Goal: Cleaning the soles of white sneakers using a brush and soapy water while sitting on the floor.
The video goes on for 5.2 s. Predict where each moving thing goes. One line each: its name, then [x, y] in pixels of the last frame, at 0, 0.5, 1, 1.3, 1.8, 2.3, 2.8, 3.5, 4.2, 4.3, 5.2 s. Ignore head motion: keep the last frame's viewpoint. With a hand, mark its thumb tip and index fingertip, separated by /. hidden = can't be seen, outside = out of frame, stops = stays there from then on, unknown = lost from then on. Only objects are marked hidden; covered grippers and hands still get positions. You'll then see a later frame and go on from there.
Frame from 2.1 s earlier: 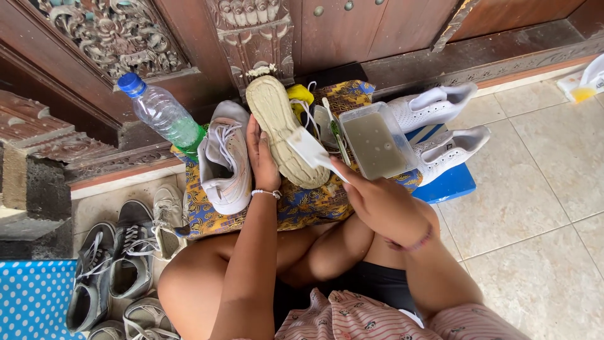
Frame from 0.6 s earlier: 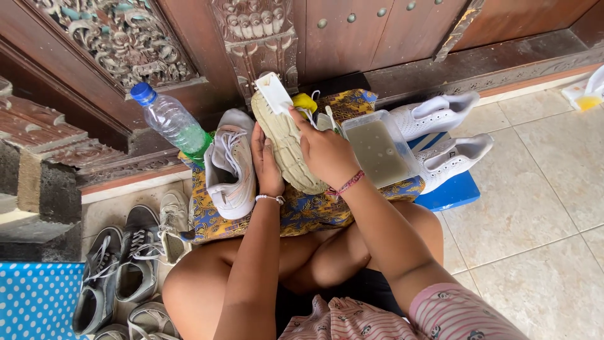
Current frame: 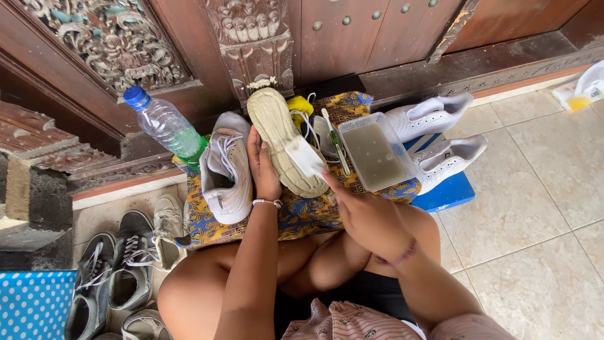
white scrub brush: [305, 157] [278, 97] [300, 143] [279, 95] [300, 154] [268, 102] [284, 145] [288, 163] [281, 120] [292, 149] [290, 175]
right hand: [345, 200]/[322, 171] [307, 142]/[295, 115] [336, 182]/[316, 152] [311, 132]/[299, 107] [337, 197]/[318, 166] [295, 148]/[283, 121] [318, 187]/[302, 158] [324, 209]/[309, 178] [309, 168]/[299, 137] [321, 197]/[309, 166] [323, 223]/[310, 190]

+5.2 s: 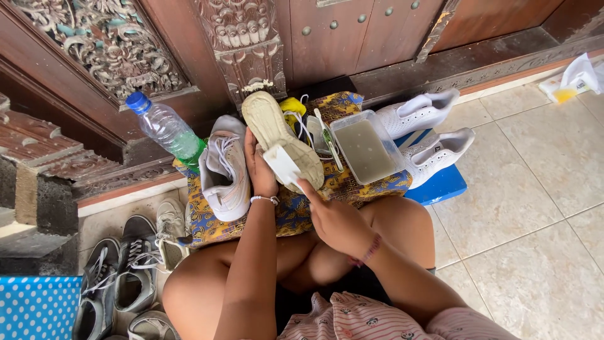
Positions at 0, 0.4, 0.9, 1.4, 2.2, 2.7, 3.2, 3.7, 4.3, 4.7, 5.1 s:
white scrub brush: [282, 165] [277, 121] [291, 159] [266, 96] [271, 109] [295, 156] [252, 93] [301, 163] [267, 128] [267, 138] [259, 140]
left hand: [258, 149]/[244, 129] [258, 147]/[246, 128] [257, 147]/[246, 128] [257, 147]/[247, 128] [258, 146]/[246, 127] [258, 145]/[247, 128] [258, 146]/[247, 126] [258, 144]/[247, 126] [253, 147]/[246, 128] [309, 171]/[264, 148] [271, 165]/[259, 148]
right hand: [316, 210]/[302, 179] [306, 157]/[294, 135] [326, 201]/[307, 169] [292, 138]/[282, 110] [301, 150]/[288, 122] [335, 199]/[315, 167] [279, 138]/[269, 108] [340, 203]/[323, 171] [297, 175]/[288, 140] [305, 187]/[289, 170] [296, 182]/[296, 146]

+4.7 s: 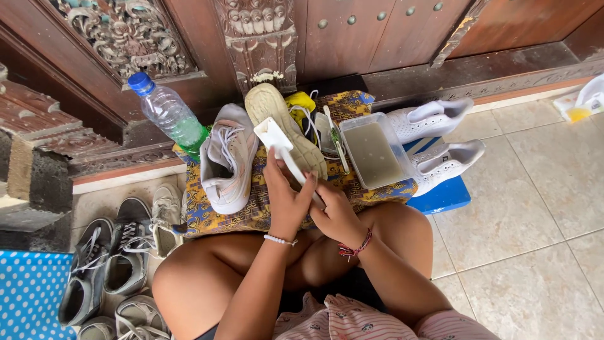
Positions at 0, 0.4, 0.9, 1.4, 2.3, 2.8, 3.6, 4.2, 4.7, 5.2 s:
white scrub brush: [274, 138] [265, 140] [269, 100] [281, 139] [275, 118] [293, 164] [300, 159] [271, 95] [265, 139] [261, 95]
left hand: [314, 176]/[269, 148] [275, 167]/[264, 148] [270, 131]/[265, 107] [284, 172]/[276, 142] [277, 153]/[272, 122] [289, 203]/[289, 167] [296, 193]/[297, 162] [274, 132]/[269, 100] [270, 171]/[263, 142] [268, 126]/[258, 99]
right hand: [309, 193]/[294, 174] [299, 186]/[302, 148] [286, 185]/[305, 137] [289, 181]/[321, 131] [286, 184]/[312, 140] [289, 183]/[310, 140] [295, 172]/[313, 143] [288, 184]/[315, 142] stops

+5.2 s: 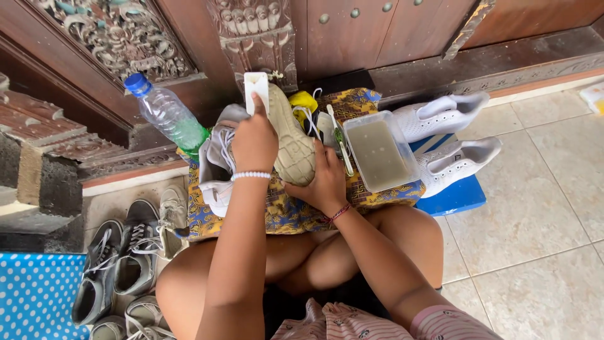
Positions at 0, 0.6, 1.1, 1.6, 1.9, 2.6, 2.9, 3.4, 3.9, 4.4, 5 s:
white scrub brush: [257, 93] [285, 127] [285, 140] [286, 155] [267, 94] [264, 121] [264, 98] [269, 117] [288, 131] [273, 116] [299, 158]
white and pink sneaker without laces: [286, 136] [284, 132] [285, 132] [293, 133] [301, 133] [297, 131] [298, 132] [296, 136] [298, 132] stops
left hand: [264, 125]/[254, 97] [284, 161]/[282, 128] [287, 176]/[283, 141] [290, 191]/[283, 160] [272, 126]/[265, 99] [267, 149]/[265, 127] [263, 124]/[262, 104] [269, 148]/[268, 122] [286, 163]/[285, 137] [272, 145]/[272, 121] [294, 191]/[295, 162]
right hand: [285, 183]/[316, 141] [290, 177]/[315, 139] [291, 180]/[316, 140] [301, 177]/[325, 140] [302, 172]/[323, 138] [304, 167]/[326, 136] [304, 165]/[324, 137] [304, 173]/[320, 141] [304, 162]/[325, 138] [297, 171]/[326, 139] [307, 163]/[326, 139]

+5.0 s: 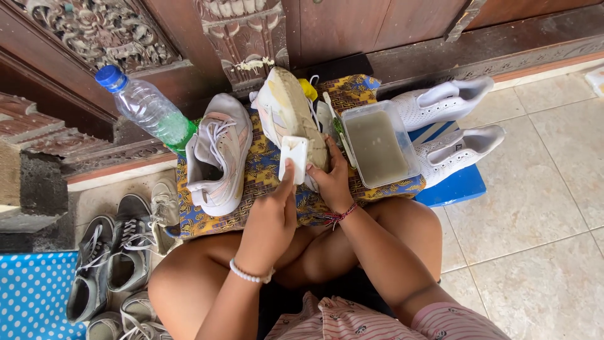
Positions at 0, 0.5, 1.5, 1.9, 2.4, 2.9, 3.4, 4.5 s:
white scrub brush: [293, 159] [269, 94] [258, 96] [279, 144] [258, 90] [286, 149] [261, 87] [295, 144]
left hand: [289, 194]/[290, 163] [268, 123]/[268, 97] [260, 126]/[256, 100] [278, 178]/[276, 150] [263, 120]/[258, 94] [283, 181]/[281, 151] [264, 118]/[259, 94] [291, 179]/[292, 150]
right hand: [303, 161]/[323, 133] [298, 166]/[323, 135] [286, 157]/[306, 116] [295, 157]/[313, 113] [294, 156]/[312, 111] [301, 157]/[314, 111] [301, 152]/[316, 109] [310, 145]/[319, 112]

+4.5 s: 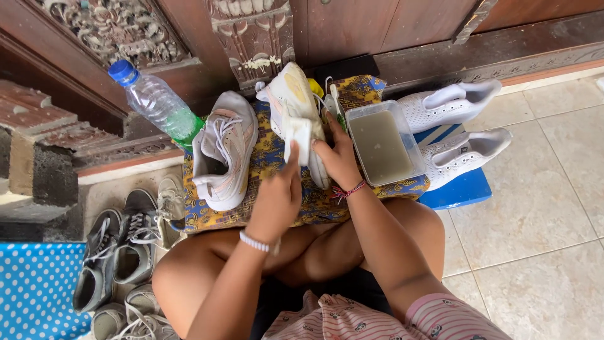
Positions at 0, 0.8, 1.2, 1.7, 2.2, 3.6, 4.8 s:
white scrub brush: [298, 141] [295, 109] [304, 169] [294, 97] [306, 179] [281, 129] [276, 168]
white and pink sneaker without laces: [297, 120] [305, 120] [300, 119] [310, 118] [305, 116] [302, 128] [309, 129]
left hand: [293, 175]/[295, 147] [293, 143]/[291, 113] [302, 200]/[302, 170] [293, 128]/[290, 98] [303, 209]/[304, 181] [277, 160]/[275, 134] [277, 197]/[271, 170]
right hand: [313, 143]/[323, 110] [317, 137]/[317, 106] [321, 140]/[320, 111] [324, 133]/[316, 116] [329, 126]/[314, 124] [325, 140]/[322, 112] [332, 127]/[331, 94]

